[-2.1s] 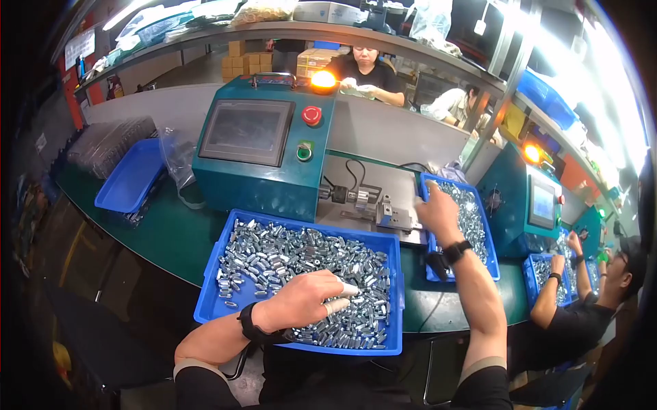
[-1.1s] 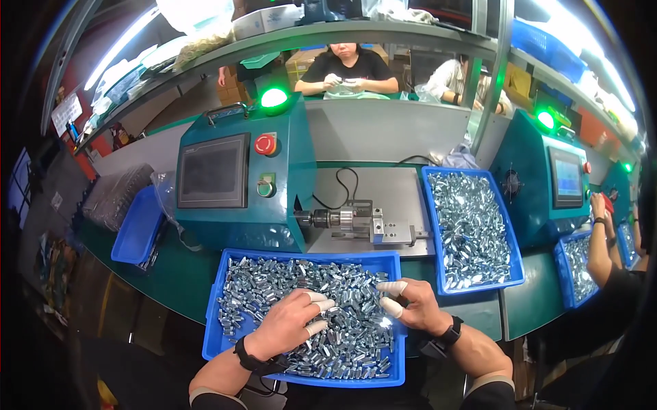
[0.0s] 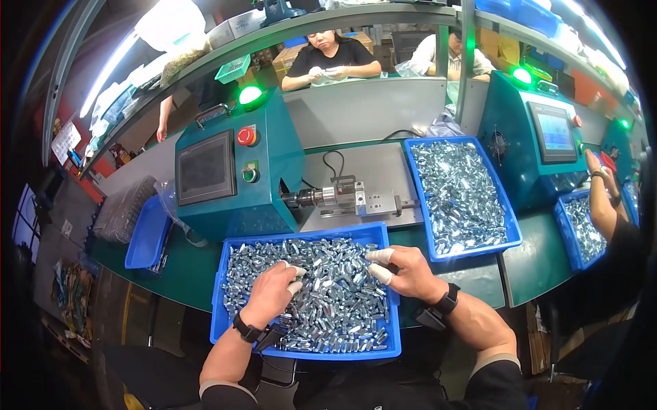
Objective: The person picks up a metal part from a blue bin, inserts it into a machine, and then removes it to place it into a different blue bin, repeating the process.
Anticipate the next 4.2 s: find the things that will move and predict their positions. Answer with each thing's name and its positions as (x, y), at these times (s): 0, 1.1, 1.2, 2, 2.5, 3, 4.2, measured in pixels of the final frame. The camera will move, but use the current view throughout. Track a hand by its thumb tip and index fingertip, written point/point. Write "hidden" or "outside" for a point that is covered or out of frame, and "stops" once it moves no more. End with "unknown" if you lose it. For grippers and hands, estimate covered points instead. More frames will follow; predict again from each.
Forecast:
small silver metal part: (301, 275) (354, 242) (360, 239) (373, 231) (371, 218) (356, 187) (357, 189)
left hand: (300, 286)/(301, 274) (356, 254)/(363, 228) (358, 251)/(365, 225) (370, 239)/(375, 230) (367, 225)/(369, 214) (352, 190)/(354, 182) (342, 193)/(355, 188)
right hand: (370, 271)/(368, 259) (363, 250)/(357, 238) (369, 246)/(363, 236) (375, 242)/(380, 230) (377, 241)/(379, 228) (371, 247)/(370, 237) (370, 247)/(368, 238)

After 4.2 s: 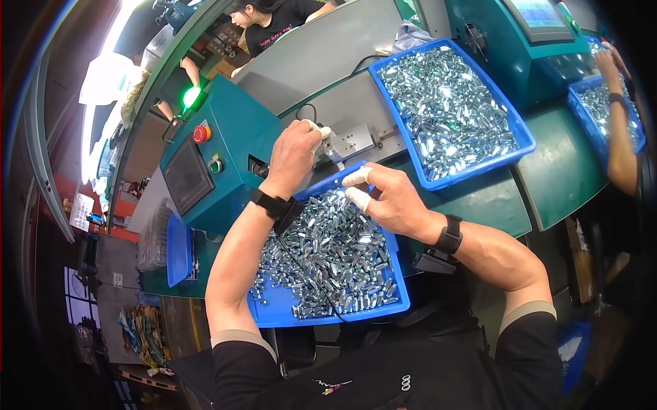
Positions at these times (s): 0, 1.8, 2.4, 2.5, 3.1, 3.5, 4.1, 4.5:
sliding metal fixture block: (345, 143) (324, 150) (344, 142) stops
left hand: (315, 145)/(326, 135) (318, 263)/(317, 243) (326, 262)/(325, 243) (325, 261)/(325, 242) (328, 261)/(331, 244) (324, 252)/(325, 235) (330, 217)/(328, 207) (321, 207)/(321, 198)
right hand: (350, 194)/(346, 185) (337, 178)/(333, 140) (346, 154)/(351, 121) (342, 142)/(349, 112) (334, 129)/(336, 101) (430, 86)/(435, 59) (349, 187)/(343, 167) (349, 192)/(345, 177)

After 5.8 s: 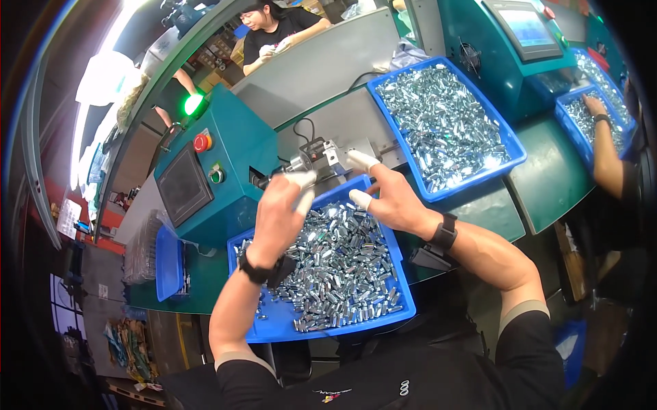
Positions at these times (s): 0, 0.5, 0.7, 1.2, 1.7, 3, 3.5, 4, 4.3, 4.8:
small silver metal part: hidden hidden hidden hidden hidden hidden hidden (323, 179) (328, 150) (327, 151)
sliding metal fixture block: (343, 157) (324, 160) (322, 164) (322, 165) (347, 156) stops
left hand: (308, 196)/(310, 180) (301, 266)/(301, 252) (304, 272)/(305, 257) (309, 276)/(311, 260) (310, 277)/(309, 261) (316, 255)/(316, 242) (322, 247)/(324, 235) (319, 189)/(320, 178) (324, 153)/(324, 146) (324, 156)/(325, 147)
right hand: (352, 196)/(349, 157) (334, 183)/(331, 144) (333, 184)/(330, 147) (336, 189)/(331, 151) (351, 168)/(354, 137) (399, 151)/(396, 123) (359, 195)/(353, 174) (346, 218)/(344, 197) stops

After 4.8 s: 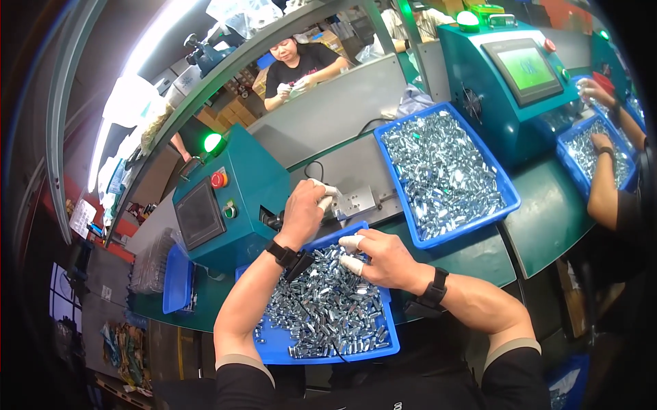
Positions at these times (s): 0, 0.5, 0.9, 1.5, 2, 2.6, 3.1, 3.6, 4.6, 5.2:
sliding metal fixture block: (351, 203) (351, 203) (351, 203) (351, 203) (351, 203) (351, 203) (341, 205) (332, 209) (328, 210) hidden
left hand: (332, 201)/(333, 193) (331, 200)/(335, 193) (329, 204)/(336, 197) (329, 215)/(337, 200) (321, 295)/(323, 284) (328, 313)/(329, 299) (325, 317)/(328, 302) stops
right hand: (345, 262)/(344, 245) (349, 259)/(347, 243) (350, 257)/(348, 242) (352, 255)/(350, 241) (360, 254)/(358, 241) (358, 219)/(364, 181) (344, 216)/(352, 189) (340, 226)/(340, 197) (339, 233)/(337, 200) (334, 195)/(345, 163)

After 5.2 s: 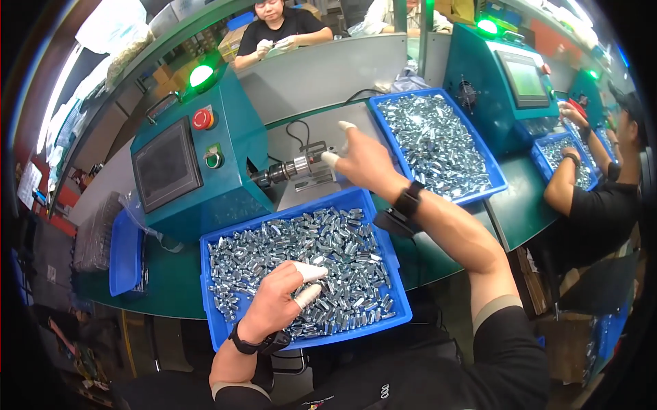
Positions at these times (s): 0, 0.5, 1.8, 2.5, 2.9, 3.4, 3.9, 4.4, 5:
small silver metal part: hidden hidden hidden (338, 228) (334, 157) (332, 152) (326, 154) (329, 157) hidden
sliding metal fixture block: hidden hidden (353, 164) (353, 164) (353, 164) (353, 164) (353, 164) (353, 164) (335, 164)
left hand: (318, 290)/(325, 275) (317, 290)/(322, 275) (314, 279)/(320, 266) (321, 249)/(327, 236) (331, 165)/(332, 155) (329, 155)/(329, 148) (321, 156)/(321, 151) (319, 163)/(324, 151) (301, 260)/(302, 243)
right hand: (330, 155)/(344, 124) (334, 151)/(342, 140) (441, 159)/(442, 148) (355, 231)/(352, 221) (355, 231)/(354, 223) (355, 233)/(355, 227) (354, 233)/(355, 228) (356, 225)/(354, 219) (340, 182)/(340, 150)

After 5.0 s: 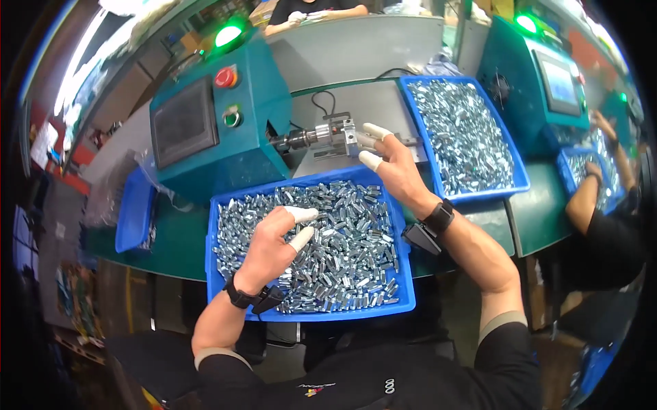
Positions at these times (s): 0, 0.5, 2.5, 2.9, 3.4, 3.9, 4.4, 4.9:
small silver metal part: hidden hidden hidden hidden (308, 221) (333, 147) (350, 127) (348, 129)
left hand: (309, 232)/(312, 214) (312, 240)/(316, 224) (314, 226)/(315, 219) (316, 233)/(316, 227) (305, 225)/(306, 217) (325, 153)/(327, 142) (343, 129)/(347, 121) (340, 132)/(344, 126)
right hand: (360, 157)/(363, 125) (360, 160)/(361, 129) (349, 122)/(358, 108) (377, 117)/(384, 103) (406, 160)/(409, 138) (372, 192)/(372, 177) (371, 194)/(372, 182) (370, 195)/(371, 182)

